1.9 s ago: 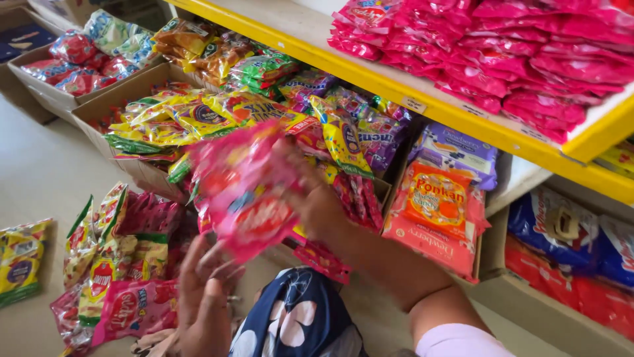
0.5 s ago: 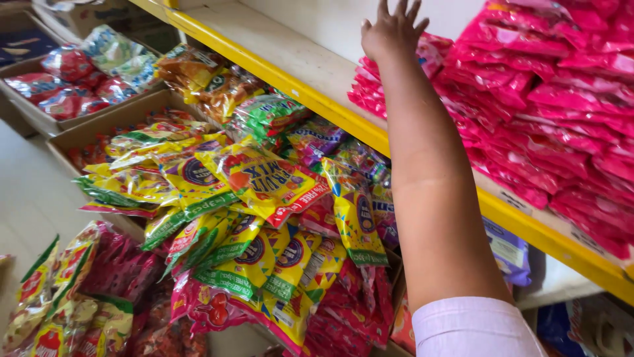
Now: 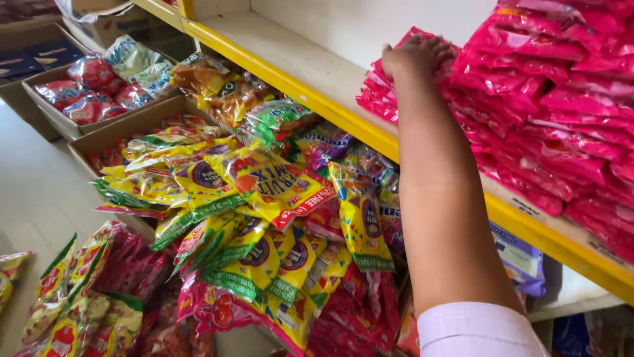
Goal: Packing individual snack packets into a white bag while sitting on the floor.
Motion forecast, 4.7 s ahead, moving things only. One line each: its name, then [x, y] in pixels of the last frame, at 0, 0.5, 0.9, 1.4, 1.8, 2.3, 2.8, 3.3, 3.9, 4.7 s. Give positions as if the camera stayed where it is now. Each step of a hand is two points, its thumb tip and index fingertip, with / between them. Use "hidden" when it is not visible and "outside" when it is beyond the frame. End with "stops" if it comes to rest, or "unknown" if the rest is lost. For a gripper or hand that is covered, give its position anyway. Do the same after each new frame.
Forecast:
pink candy packet: [418, 48] [411, 60] [429, 95] hidden hidden hidden hidden hidden hidden hidden
right hand: [388, 41]/[421, 33] [378, 54]/[412, 41] [242, 135]/[259, 87] outside outside outside outside outside outside outside

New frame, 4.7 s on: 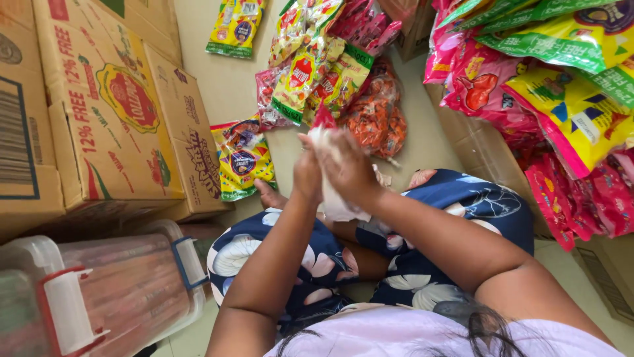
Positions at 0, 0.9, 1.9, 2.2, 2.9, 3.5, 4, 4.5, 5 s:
pink candy packet: [323, 121] hidden [338, 133] [330, 150] [341, 147] [320, 172] [323, 153] [317, 137] [329, 134]
white cloth: [335, 177] [343, 173] [351, 167] [348, 161] [360, 153] [339, 168] [346, 149] [337, 176] [345, 169]
left hand: [303, 141]/[330, 154] [326, 152]/[339, 153] [329, 152]/[336, 117] [307, 144]/[317, 121] [303, 143]/[322, 116] [322, 131]/[319, 135] [285, 137]/[308, 114] [275, 137]/[293, 107] [339, 149]/[308, 115]
right hand: [321, 153]/[326, 141] [332, 140]/[337, 132] [351, 116]/[356, 115] [337, 135]/[346, 123] [361, 108]/[361, 103] [322, 140]/[326, 130] [338, 125]/[346, 111] [337, 146]/[347, 135] [345, 134]/[351, 124]

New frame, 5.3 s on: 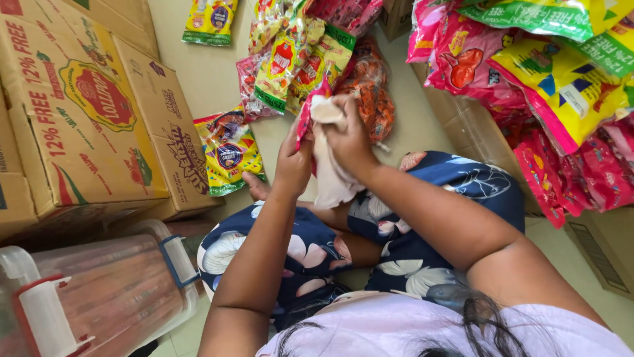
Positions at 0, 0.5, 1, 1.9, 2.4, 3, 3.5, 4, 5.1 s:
pink candy packet: [308, 119] [312, 142] [318, 143] [310, 141] [298, 117] [322, 141] [315, 178] [322, 151] [316, 156]
white cloth: [330, 154] [330, 157] [338, 149] [325, 157] [314, 162] [342, 147] [327, 160] [348, 142] [337, 143]
left hand: [306, 136]/[304, 112] [307, 137]/[322, 130] [314, 154]/[313, 129] [291, 135]/[321, 130] [262, 123]/[295, 115] [291, 139]/[315, 97] [306, 130]/[301, 125] [290, 136]/[301, 107] [297, 130]/[309, 101]
right hand: [321, 121]/[328, 106] [317, 134]/[327, 114] [328, 116]/[334, 97] [318, 127]/[322, 110] [310, 157]/[308, 132] [342, 95]/[346, 86] [312, 136]/[312, 118] [340, 94]/[344, 88] [326, 107]/[332, 95]

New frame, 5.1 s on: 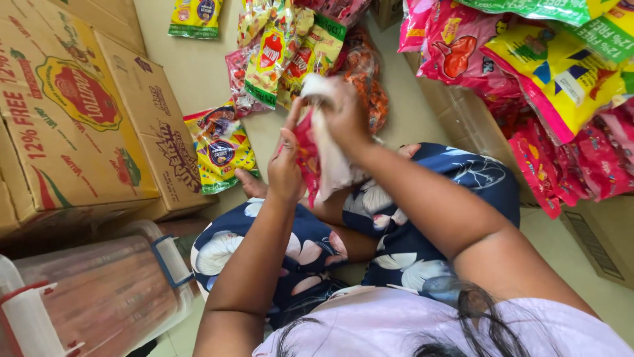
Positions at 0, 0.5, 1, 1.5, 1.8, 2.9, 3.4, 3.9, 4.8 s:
pink candy packet: [307, 154] [299, 121] [329, 125] [335, 140] [338, 137] [311, 130] [298, 119] [294, 120] [319, 165]
white cloth: [330, 139] [309, 176] [341, 173] [320, 81] [354, 59] [334, 127] [334, 128] [319, 129] [301, 117]
left hand: [286, 127]/[299, 96] [244, 123]/[259, 96] [315, 152]/[330, 121] [302, 122]/[302, 119] [318, 136]/[321, 118] [315, 140]/[318, 129] [267, 124]/[297, 110] [275, 132]/[293, 117] [300, 124]/[314, 117]
right hand: [317, 102]/[323, 89] [294, 180]/[292, 152] [332, 98]/[345, 83] [356, 77]/[365, 62] [363, 66]/[367, 55] [317, 94]/[322, 87] [329, 91]/[334, 80] [307, 114]/[314, 96] [301, 126]/[295, 106]

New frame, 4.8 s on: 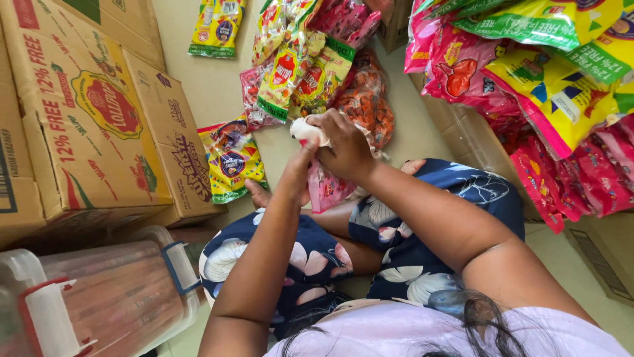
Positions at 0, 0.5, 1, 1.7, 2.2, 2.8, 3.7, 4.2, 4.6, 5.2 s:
pink candy packet: [325, 180] [318, 176] [345, 152] [287, 131] [309, 131] [322, 133] [304, 133] [326, 137] [328, 155] [286, 143]
white cloth: [312, 134] [327, 146] [330, 132] [322, 141] [354, 133] [330, 175] [344, 176] [328, 174] [340, 144] [315, 179]
left hand: [310, 140]/[323, 135] [314, 142]/[320, 137] [333, 145]/[323, 125] [298, 136]/[289, 111] [320, 138]/[323, 113] [340, 153]/[347, 130] [309, 141]/[330, 140] [345, 159]/[358, 154] [327, 130]/[323, 127] [283, 127]/[297, 127]
right hand: [312, 143]/[307, 124] [316, 128]/[318, 113] [321, 118]/[321, 101] [325, 131]/[326, 111] [351, 113]/[350, 112] [358, 103]/[353, 115] [347, 114]/[341, 123] [364, 103]/[361, 123] [329, 122]/[325, 114] [307, 166]/[304, 148]

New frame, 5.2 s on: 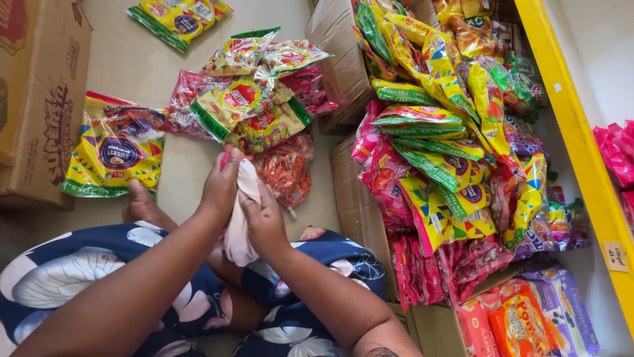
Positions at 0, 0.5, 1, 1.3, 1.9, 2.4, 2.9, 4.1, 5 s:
pink candy packet: [227, 164] [250, 202] [268, 177] [231, 164] [252, 194] [235, 189] [241, 154] [253, 180] [237, 156]
white cloth: [243, 213] [263, 192] [274, 192] [245, 206] [276, 194] [270, 204] [262, 194] [263, 200] [244, 208]
left hand: [242, 149]/[241, 154] [259, 177]/[259, 164] [267, 181]/[273, 160] [218, 156]/[226, 142] [237, 145]/[260, 164] [213, 131]/[228, 144] [262, 151]/[248, 143] [251, 178]/[255, 152] [235, 161]/[244, 151]
right hand: [243, 198]/[245, 178] [264, 178]/[268, 170] [276, 166]/[272, 156] [250, 183]/[249, 168] [285, 155]/[279, 153] [258, 174]/[264, 162] [246, 186]/[263, 176] [270, 174]/[269, 163] [278, 166]/[280, 158]

